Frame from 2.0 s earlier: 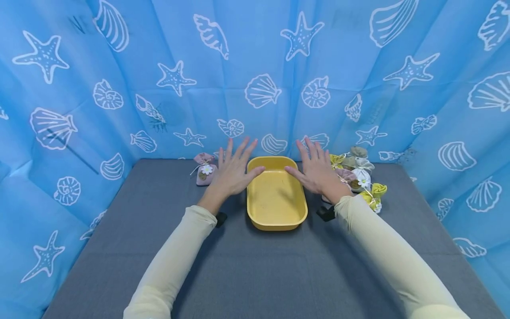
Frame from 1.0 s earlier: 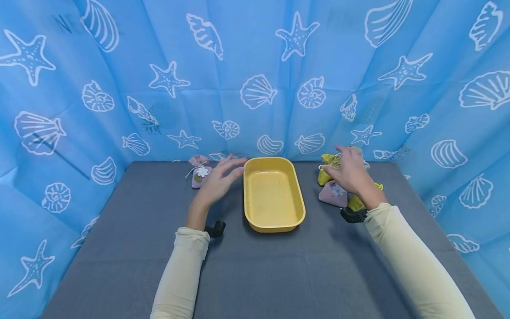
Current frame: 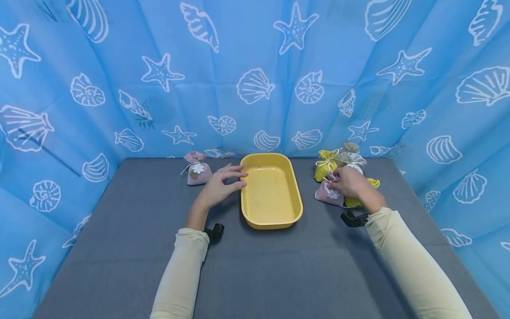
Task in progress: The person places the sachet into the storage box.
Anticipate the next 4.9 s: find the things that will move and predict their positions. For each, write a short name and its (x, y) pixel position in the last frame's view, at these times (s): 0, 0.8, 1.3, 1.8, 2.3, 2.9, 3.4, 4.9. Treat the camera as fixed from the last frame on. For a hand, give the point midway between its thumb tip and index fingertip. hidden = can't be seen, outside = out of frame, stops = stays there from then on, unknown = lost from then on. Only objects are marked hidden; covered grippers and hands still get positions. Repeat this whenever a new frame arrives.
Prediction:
pink sachet with white flower: (329, 191) (329, 184) (312, 167) (288, 154) (275, 161) (273, 168) stops
right hand: (334, 183) (336, 175) (321, 153) (294, 140) (279, 150) (278, 157) (283, 151) (330, 160)

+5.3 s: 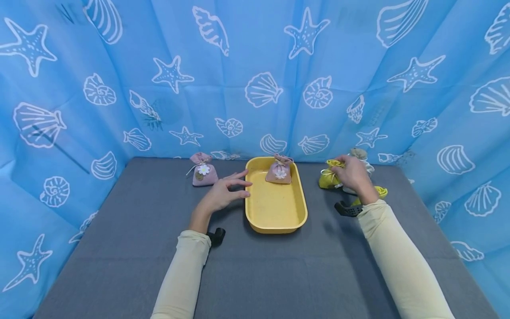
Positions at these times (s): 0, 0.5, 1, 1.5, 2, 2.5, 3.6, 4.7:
yellow sachet with white flower: (329, 177) (323, 162) (299, 163) (286, 177) (282, 185) stops
yellow sachet with white flower: (380, 192) (380, 192) (380, 192) (380, 192) (380, 192) (380, 192) (380, 192) (368, 207)
right hand: (337, 165) (335, 149) (311, 148) (293, 165) (288, 173) (290, 169) (365, 172) (375, 196)

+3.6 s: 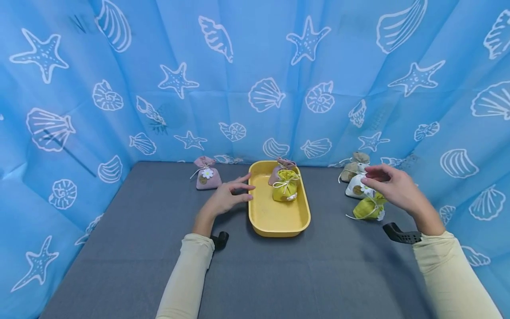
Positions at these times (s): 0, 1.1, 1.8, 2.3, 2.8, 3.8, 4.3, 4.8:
yellow sachet with white flower: (369, 207) (369, 208) (361, 192) (337, 177) (299, 186) (288, 209) stops
right hand: (367, 175) (377, 199) (373, 182) (350, 163) (309, 171) (290, 197) (297, 190) (322, 182)

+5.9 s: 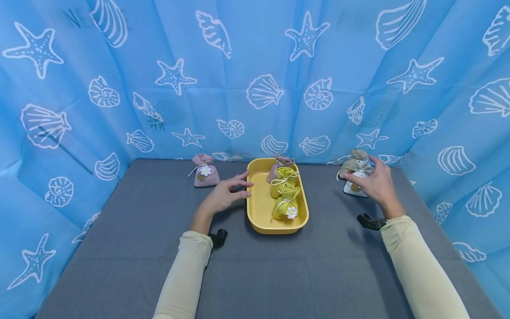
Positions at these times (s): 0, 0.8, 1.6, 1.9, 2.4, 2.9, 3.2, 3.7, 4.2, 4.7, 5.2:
white sachet with flower: (356, 184) (356, 185) (346, 170) (335, 158) (303, 152) (273, 151) (264, 154) (259, 165) (257, 170) stops
right hand: (364, 164) (365, 172) (359, 159) (349, 147) (316, 137) (284, 138) (272, 142) (263, 153) (260, 158) (263, 158) (269, 151)

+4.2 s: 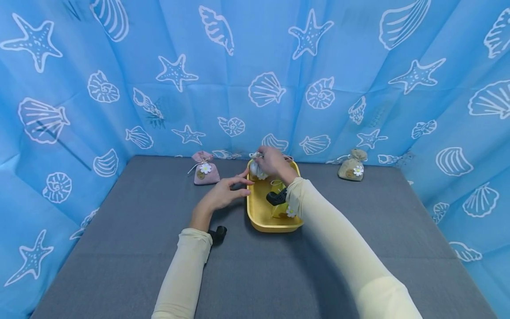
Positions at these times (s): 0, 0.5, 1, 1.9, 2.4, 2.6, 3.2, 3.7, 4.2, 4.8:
right hand: (260, 156) (263, 156) (269, 149) (330, 146) (355, 148) (359, 152) (365, 157) (366, 157) (364, 153) (360, 159)

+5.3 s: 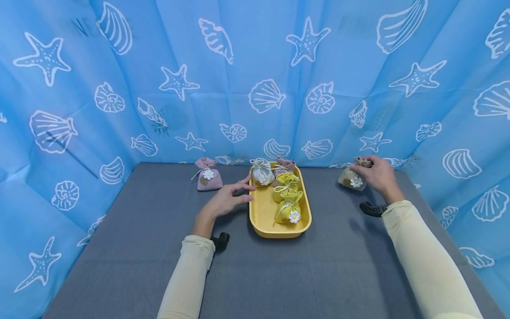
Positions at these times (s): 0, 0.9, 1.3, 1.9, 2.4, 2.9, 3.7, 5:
beige sachet with white flower: (352, 177) (313, 157) (281, 163) (263, 179) (264, 184) (263, 191) stops
left hand: (259, 193) (259, 193) (259, 194) (258, 194) (258, 194) (258, 194) (259, 195) (235, 167)
right hand: (360, 164) (326, 145) (294, 151) (271, 170) (270, 176) (265, 184) (298, 170) (307, 199)

